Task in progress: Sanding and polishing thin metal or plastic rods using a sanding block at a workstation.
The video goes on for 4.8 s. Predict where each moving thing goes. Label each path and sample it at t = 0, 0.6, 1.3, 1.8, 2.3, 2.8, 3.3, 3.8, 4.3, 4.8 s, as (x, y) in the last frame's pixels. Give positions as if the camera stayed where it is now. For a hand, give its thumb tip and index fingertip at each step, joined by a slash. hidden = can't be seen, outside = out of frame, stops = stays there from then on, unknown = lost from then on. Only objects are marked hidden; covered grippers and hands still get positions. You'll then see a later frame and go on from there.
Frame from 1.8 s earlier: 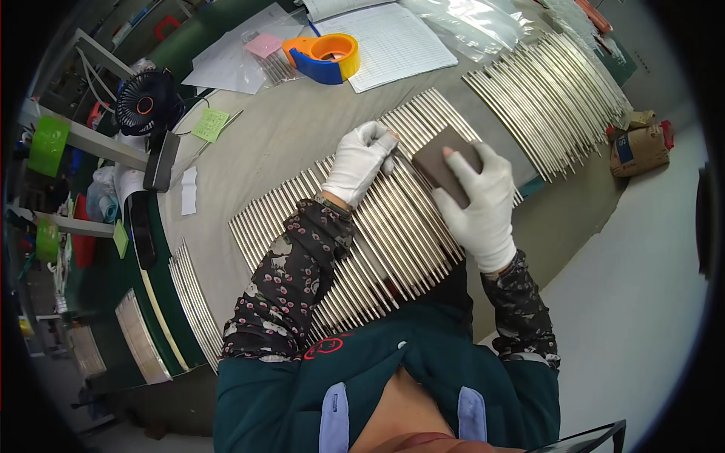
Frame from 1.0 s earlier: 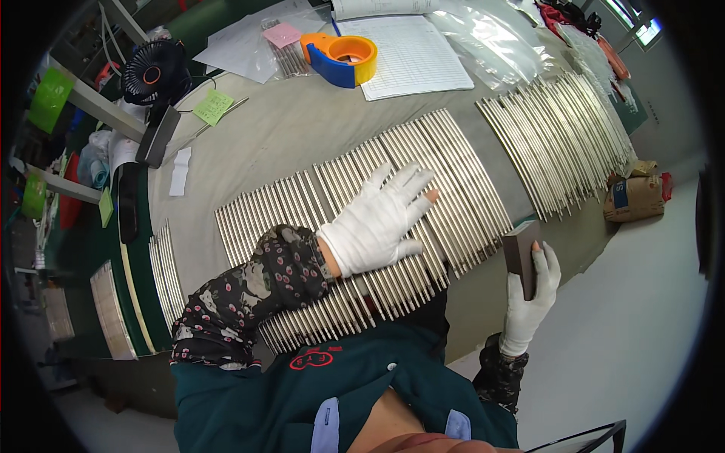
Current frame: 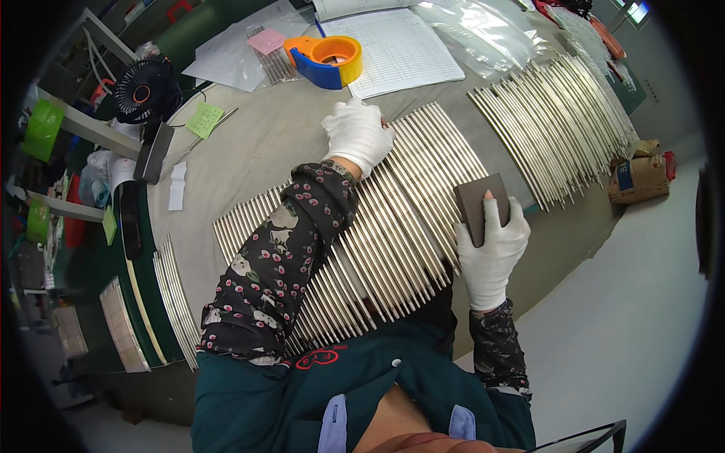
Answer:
dark brown sanding block: (483, 207) (482, 206) (464, 147) (459, 150) (457, 138) (455, 132) (449, 134) (454, 135) (464, 202) (458, 203)
left hand: (388, 134)/(374, 128) (390, 120)/(387, 121) (395, 127)/(392, 127) (392, 126)/(390, 130) (391, 122)/(389, 129) (393, 124)/(391, 131) (391, 123)/(390, 130) (390, 121)/(388, 129) (387, 131)/(379, 131) (393, 126)/(382, 122)
right hand: (463, 227)/(488, 196) (465, 224)/(490, 195) (452, 166)/(467, 134) (448, 170)/(462, 136) (444, 156)/(460, 125) (443, 150)/(459, 121) (440, 154)/(449, 120) (445, 157)/(459, 120) (453, 228)/(465, 192) (449, 229)/(461, 193)

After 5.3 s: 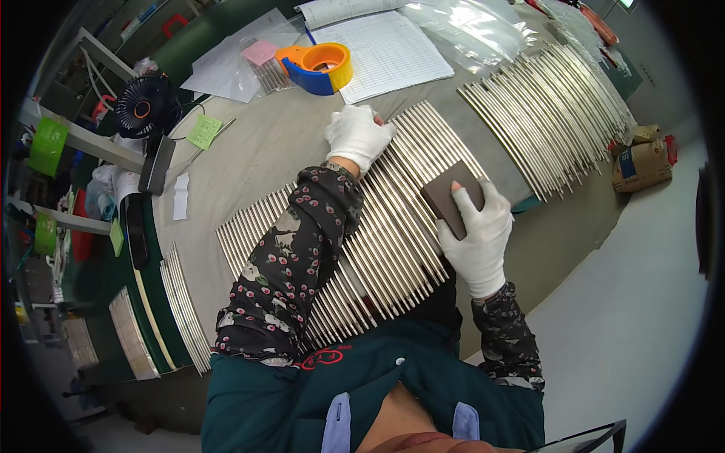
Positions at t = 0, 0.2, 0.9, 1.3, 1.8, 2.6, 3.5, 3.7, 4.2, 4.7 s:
dark brown sanding block: (453, 197) (453, 197) (424, 150) (436, 143) (422, 144) (536, 227) (518, 199) (509, 193) (507, 191) (505, 188)
left hand: (387, 131)/(373, 129) (389, 128)/(374, 128) (391, 124)/(385, 123) (393, 125)/(386, 124) (389, 126)/(383, 123) (445, 266)/(455, 213) (397, 130)/(392, 113) (400, 133)/(394, 114) (403, 117)/(395, 113) (413, 120)/(400, 111)
right hand: (445, 221)/(455, 186) (445, 222)/(455, 186) (418, 175)/(425, 139) (428, 163)/(438, 129) (416, 166)/(424, 132) (527, 245)/(548, 216) (497, 217)/(525, 185) (490, 211)/(516, 178) unknown

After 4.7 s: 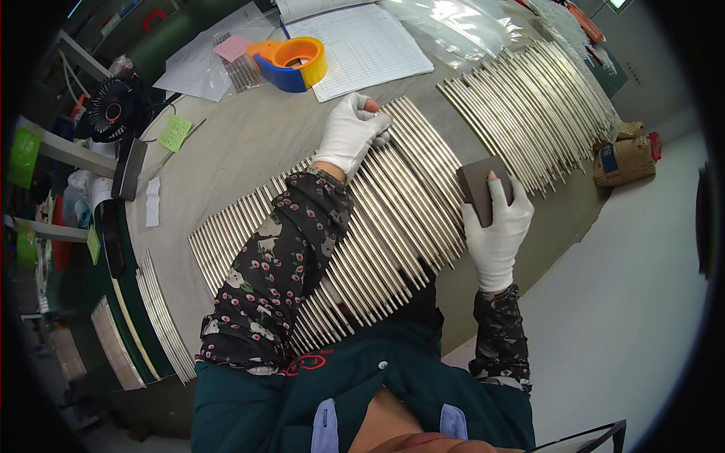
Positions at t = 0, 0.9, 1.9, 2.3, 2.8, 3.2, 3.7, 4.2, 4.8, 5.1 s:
dark brown sanding block: (485, 188) (466, 157) (413, 153) (470, 134) (489, 188) (511, 214) (509, 253) (481, 262) (493, 261) (492, 262)
left hand: (389, 117)/(376, 108) (388, 122)/(378, 113) (386, 121)/(376, 116) (387, 124)/(377, 116) (396, 128)/(393, 98) (393, 168)/(393, 122) (425, 190)/(436, 152) (404, 208)/(425, 157) (428, 192)/(434, 139) (433, 186)/(436, 137)
right hand: (470, 206)/(492, 175) (456, 178)/(469, 142) (412, 183)/(416, 141) (459, 153)/(476, 122) (476, 208)/(495, 176) (497, 232)/(520, 202) (498, 273)/(520, 244) (470, 284)/(486, 255) (481, 282)/(499, 255) (480, 282)/(498, 255)

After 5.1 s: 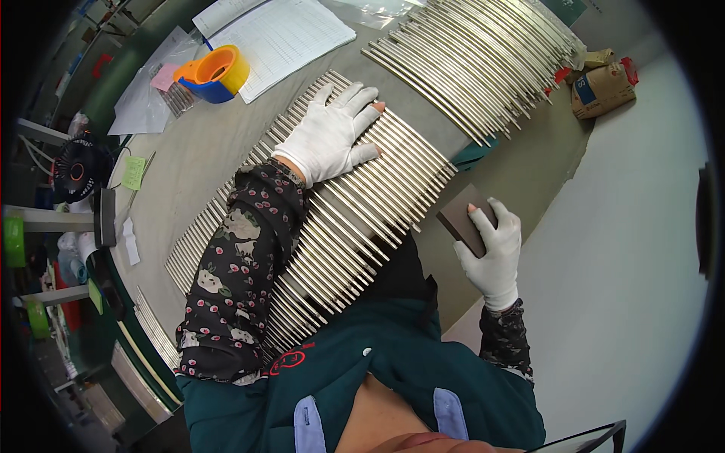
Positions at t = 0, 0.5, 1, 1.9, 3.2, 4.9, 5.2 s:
dark brown sanding block: (468, 219) (464, 221) (477, 214) (493, 216) (478, 204) (383, 189) (371, 182)
row of thin metal rods: (312, 215) (310, 217) (311, 218) (308, 213) (296, 233) (299, 222) (293, 225)
left hand: (383, 154)/(377, 103) (375, 158)/(371, 107) (373, 156)/(372, 108) (373, 131)/(354, 89) (378, 292)/(383, 235) (268, 140)/(267, 138) (264, 136)/(268, 137)
right hand: (461, 243)/(472, 210) (458, 246)/(467, 211) (467, 239)/(482, 203) (484, 241)/(495, 204) (475, 229)/(482, 187) (379, 217)/(380, 177) (369, 214)/(371, 165)

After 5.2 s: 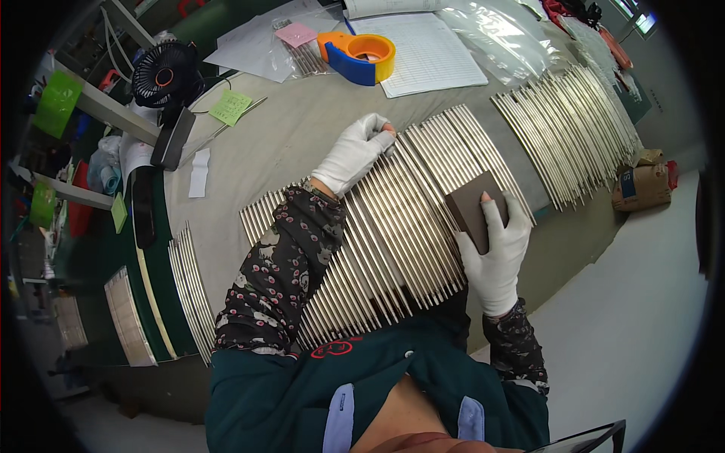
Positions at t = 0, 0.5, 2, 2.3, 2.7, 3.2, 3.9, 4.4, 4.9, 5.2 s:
dark brown sanding block: (477, 210) (414, 170) (417, 169) (459, 155) (416, 181) (435, 173) (408, 158) (413, 164) (494, 175) (530, 222)
left hand: (393, 133)/(393, 135) (395, 131)/(396, 134) (390, 134)/(390, 138) (391, 133)/(390, 136) (388, 134)/(388, 138) (390, 134)/(390, 138) (389, 131)/(391, 134) (391, 136)/(391, 138) (394, 130)/(392, 129) (435, 242)/(448, 185)
right hand: (462, 235)/(486, 196) (414, 189)/(424, 151) (410, 195)/(422, 160) (434, 184)/(448, 148) (411, 211)/(419, 172) (429, 198)/(438, 162) (405, 187)/(411, 149) (412, 194)/(417, 153) (484, 195)/(499, 162) (520, 240)/(540, 209)

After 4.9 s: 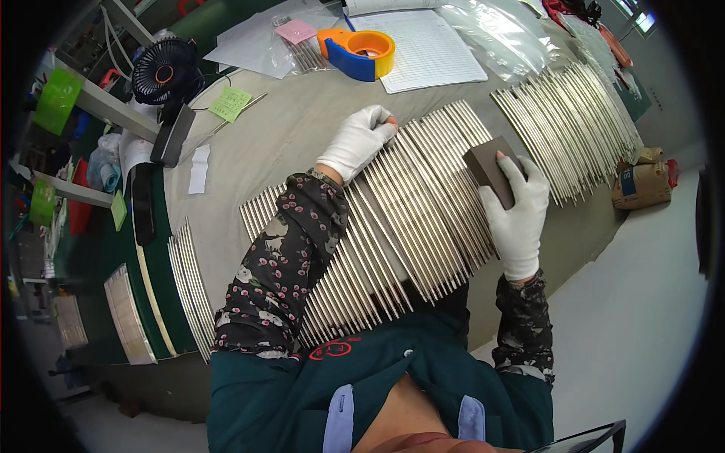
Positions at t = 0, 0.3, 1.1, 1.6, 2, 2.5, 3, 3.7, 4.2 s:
dark brown sanding block: (494, 171) (527, 217) (511, 217) (505, 212) (491, 208) (389, 153) (382, 147) (475, 163) (499, 196)
row of thin metal rods: (385, 219) (383, 222) (380, 224) (379, 225) (378, 225) (381, 223) (381, 226) (376, 230) (383, 228)
left hand: (394, 126)/(392, 125) (435, 238)/(449, 181) (415, 297)/(442, 236) (434, 284)/(451, 231) (430, 288)/(449, 233) (430, 290)/(437, 246) (431, 289)/(441, 241) (433, 284)/(449, 229) (362, 298)/(363, 233)
right hand: (484, 191)/(500, 158) (521, 236)/(540, 205) (509, 241)/(526, 205) (504, 236)/(523, 200) (495, 235)/(511, 196) (399, 182)/(401, 143) (394, 173)/(394, 138) (486, 175)/(495, 142) (509, 204)/(521, 173)

